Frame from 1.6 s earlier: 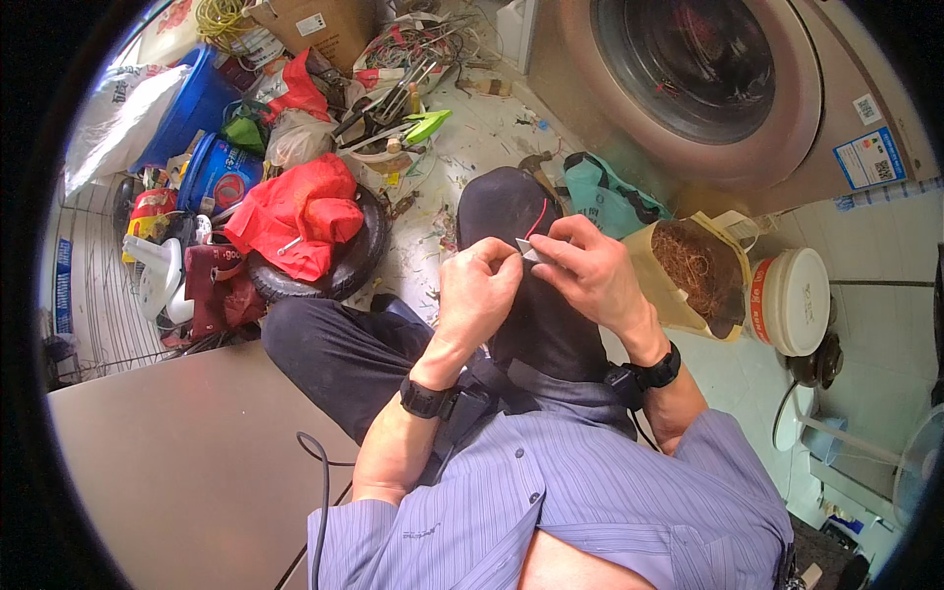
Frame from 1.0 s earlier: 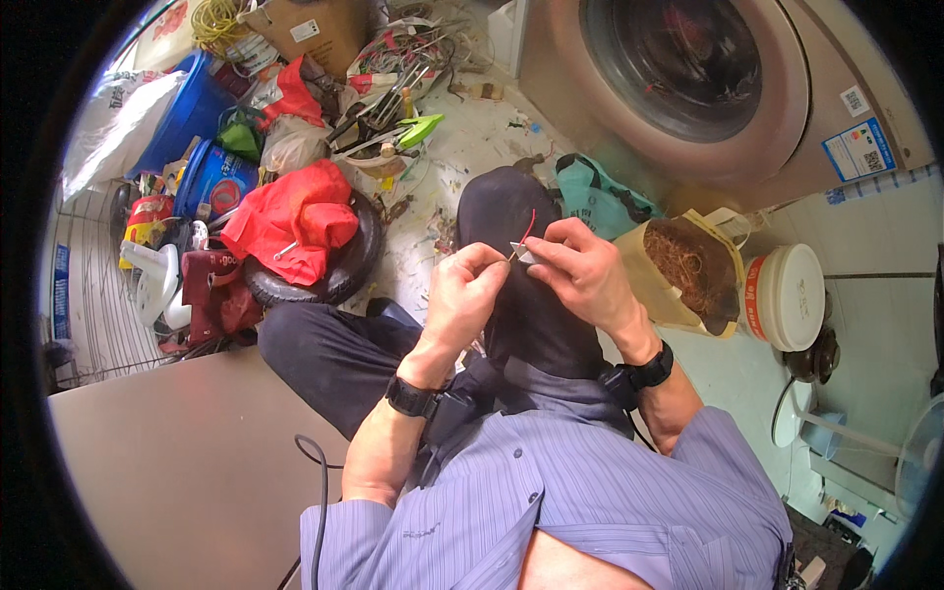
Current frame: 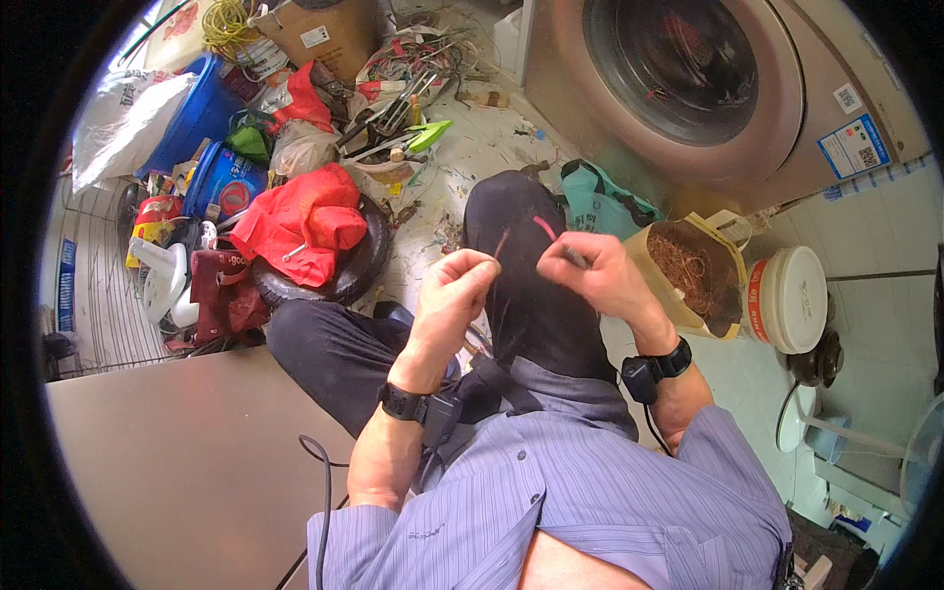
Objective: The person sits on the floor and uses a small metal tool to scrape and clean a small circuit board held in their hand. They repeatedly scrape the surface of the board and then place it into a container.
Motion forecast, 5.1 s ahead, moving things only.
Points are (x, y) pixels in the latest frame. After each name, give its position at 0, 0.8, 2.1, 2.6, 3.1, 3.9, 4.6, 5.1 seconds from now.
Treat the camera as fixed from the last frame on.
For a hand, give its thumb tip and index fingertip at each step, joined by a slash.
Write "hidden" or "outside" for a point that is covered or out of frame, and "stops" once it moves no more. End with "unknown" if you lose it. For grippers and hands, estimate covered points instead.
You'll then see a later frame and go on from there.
small metal blade tool: (574, 258) (526, 331) (677, 236) (672, 218) (716, 287) (621, 212) (672, 239) (670, 241)
red wire insulation: (544, 227) (509, 322) hidden hidden hidden hidden hidden hidden
thin copper wire strand: (500, 245) (699, 236) hidden hidden hidden hidden hidden hidden
left hand: (493, 266)/(496, 270) (687, 236)/(689, 224) (522, 281)/(530, 265) (439, 328)/(433, 322) (431, 332)/(426, 323) (427, 270)/(423, 269) (495, 346)/(494, 339) (488, 285)/(478, 273)
right hand: (545, 270)/(545, 264) (530, 343)/(540, 329) (674, 238)/(677, 232) (657, 219)/(660, 229) (712, 290)/(720, 292) (601, 202)/(604, 188) (652, 220)/(650, 212) (650, 222)/(648, 214)

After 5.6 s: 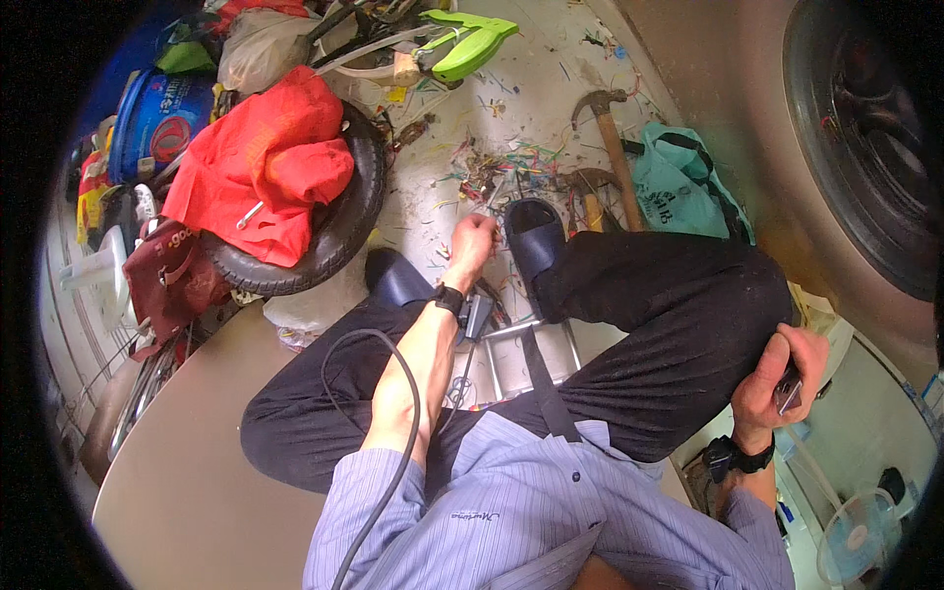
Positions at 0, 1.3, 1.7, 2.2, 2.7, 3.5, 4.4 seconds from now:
small metal blade tool: (786, 389) (783, 393) (781, 374) (772, 340) (760, 310) (759, 303) (800, 387)
short green wire scrap: hidden hidden (467, 191) (474, 164) (447, 164) (177, 408) hidden
left hand: (491, 221)/(494, 230) (470, 191)/(473, 190) (469, 189)/(469, 184) (468, 161)/(469, 148) (439, 155)/(442, 144) (166, 426)/(159, 408) (390, 359)/(387, 353)
right hand: (776, 339)/(781, 329) (771, 341)/(777, 328) (770, 319)/(775, 313) (761, 294)/(770, 297) (750, 275)/(762, 281) (744, 266)/(754, 273) (786, 354)/(800, 349)

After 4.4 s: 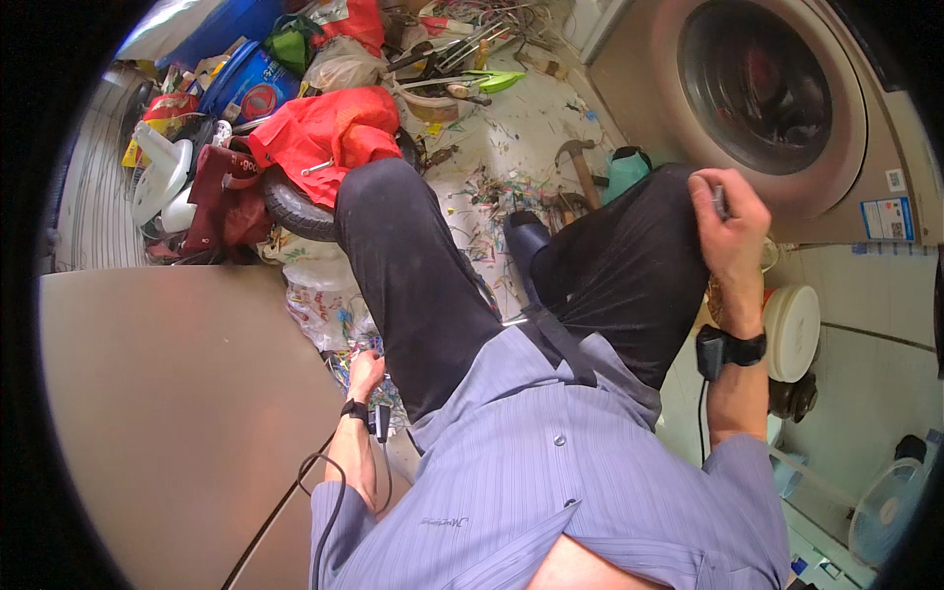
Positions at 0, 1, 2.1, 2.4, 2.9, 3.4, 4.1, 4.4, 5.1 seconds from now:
small metal blade tool: (720, 202) (648, 115) (576, 139) (572, 139) (581, 131) (586, 134) (587, 133) (586, 136) (570, 136)
handful of wire and circuit scraps: (490, 192) (490, 192) (490, 192) (490, 192) (490, 184) (496, 190) (495, 185) (498, 181) (506, 182)
left hand: (385, 358)/(382, 355) (402, 79)/(394, 77) (503, 288)/(500, 285) (491, 233)/(497, 218) (495, 212)/(494, 183) (491, 209)/(496, 190) (500, 218)/(494, 192) (512, 215)/(516, 186) (510, 190)/(504, 200)
right hand: (695, 179)/(701, 173) (623, 119)/(635, 103) (583, 147)/(570, 122) (576, 142)/(567, 121) (569, 131)/(573, 118) (575, 133)/(579, 119) (574, 132)/(577, 120) (574, 137)/(576, 123) (562, 139)/(564, 121)

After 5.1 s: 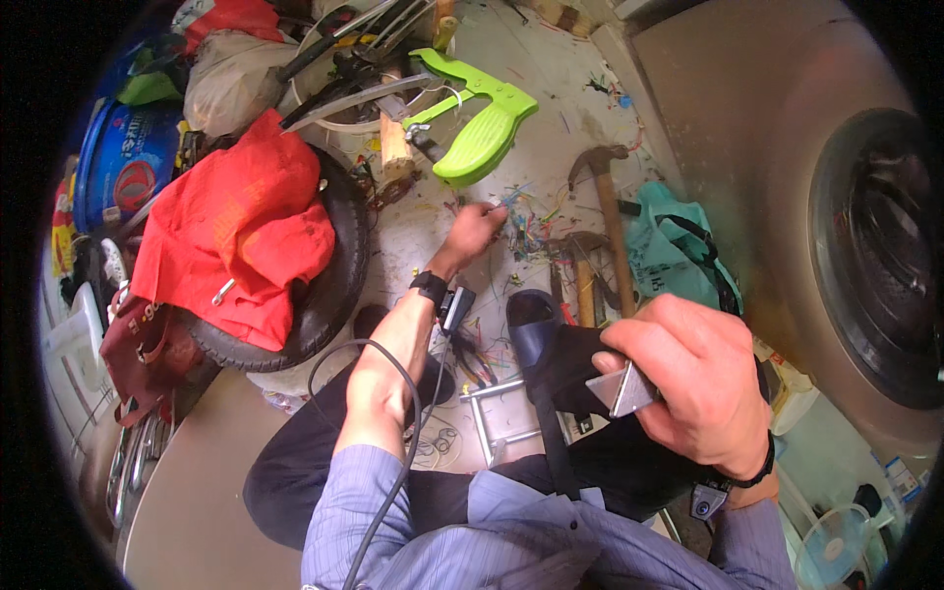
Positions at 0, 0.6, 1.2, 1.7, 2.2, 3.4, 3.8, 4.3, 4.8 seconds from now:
small metal blade tool: (624, 389) (630, 351) (669, 276) (664, 464) (689, 486) (814, 435) (763, 463) (742, 449) outside
handful of wire and circuit scraps: (496, 214) (493, 264) (547, 471) outside outside outside outside outside outside
short blue wire piece: hidden hidden hidden hidden hidden (607, 505) (622, 514) (651, 521) outside
left hand: (502, 214)/(493, 225) (477, 209)/(494, 211) (443, 189)/(478, 208) outside (555, 447)/(586, 456) (579, 462)/(610, 483) (605, 467)/(627, 487) (580, 506)/(602, 510) (535, 419)/(563, 437)
right hand: (607, 365)/(620, 344) (640, 359)/(640, 340) (649, 289)/(670, 268) (610, 501)/(611, 464) (634, 504)/(620, 494) (810, 422)/(803, 411) (742, 462)/(739, 442) (701, 460)/(687, 441) outside

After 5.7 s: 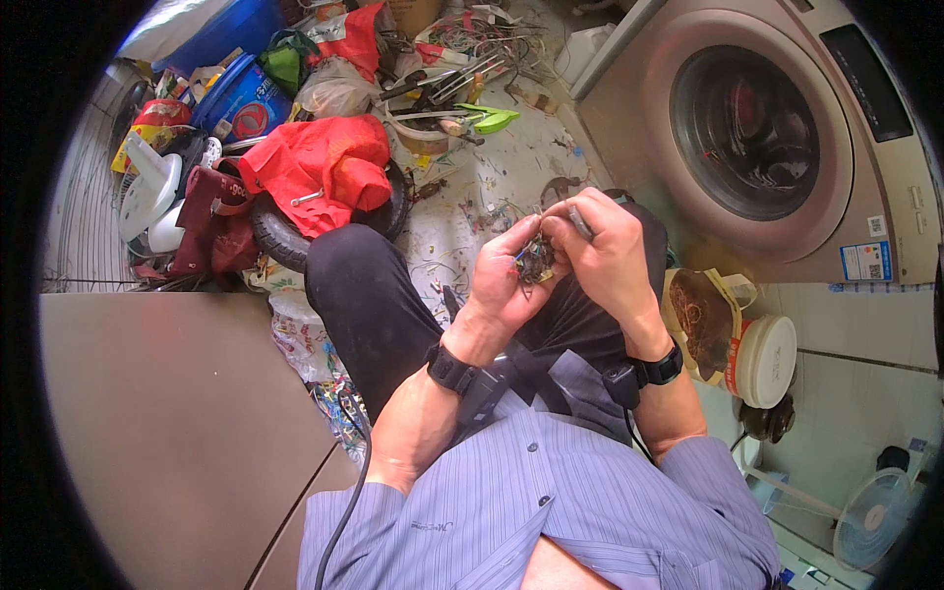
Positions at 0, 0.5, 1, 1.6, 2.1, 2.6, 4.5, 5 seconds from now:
small metal blade tool: (580, 223) (603, 213) (636, 224) (562, 240) (583, 237) (727, 265) (648, 301) (589, 286)
handful of wire and circuit scraps: (534, 261) (530, 260) (518, 250) (522, 254) (535, 262) (531, 255) (550, 260) (551, 267)
left hand: (524, 215)/(543, 218) (524, 214)/(541, 225) (508, 209)/(523, 219) (513, 212)/(526, 215) (525, 219)/(539, 224) (519, 214)/(534, 223) (540, 219)/(557, 224) (541, 223)/(559, 231)
right hand: (553, 222)/(555, 216) (566, 211)/(572, 207) (592, 215)/(593, 219) (537, 246)/(534, 219) (550, 242)/(552, 229) (699, 254)/(695, 254) (631, 290)/(638, 264) (589, 281)/(581, 262)

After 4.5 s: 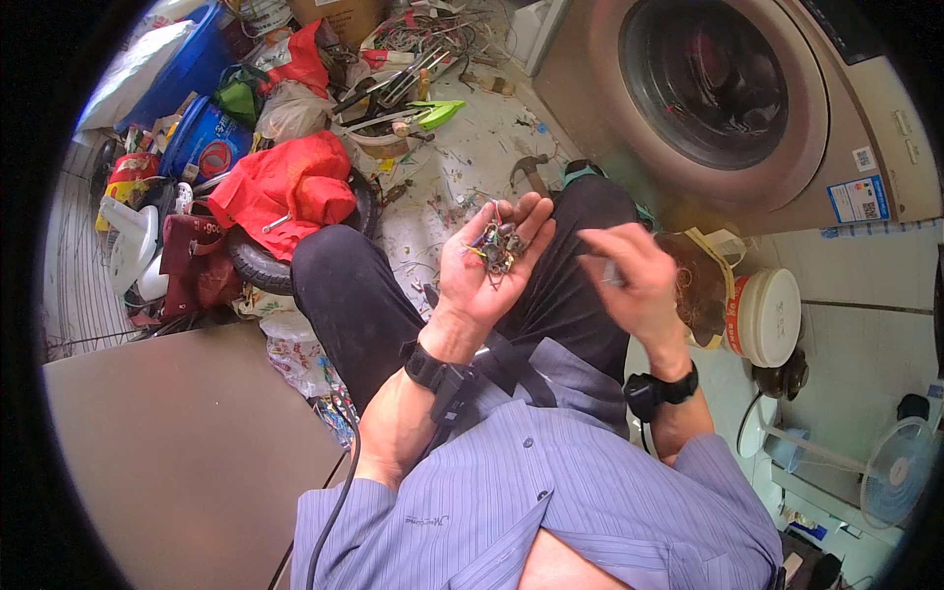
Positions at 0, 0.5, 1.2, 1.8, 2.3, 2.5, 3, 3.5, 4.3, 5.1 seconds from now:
small metal blade tool: (612, 273) (544, 267) (577, 241) (712, 240) (571, 277) (525, 272) (553, 248) (680, 233) (580, 211) (617, 206)
handful of wire and circuit scraps: (500, 246) (501, 253) (504, 254) (498, 248) (496, 245) (492, 245) (492, 247) (500, 247) (517, 266) (523, 281)
left hand: (484, 206)/(499, 209) (486, 210)/(502, 215) (491, 212)/(502, 219) (483, 206)/(496, 208) (480, 203)/(496, 208) (477, 204)/(496, 210) (476, 205)/(492, 209) (485, 206)/(502, 202) (515, 224)/(541, 227) (531, 234)/(559, 240)
right hand: (593, 264)/(594, 236) (546, 261)/(530, 243) (543, 237)/(550, 228) (687, 223)/(686, 222) (545, 272)/(550, 250) (502, 270)/(510, 241) (520, 243)/(520, 241) (652, 221)/(649, 219) (553, 214)/(551, 215) (585, 202)/(584, 214)

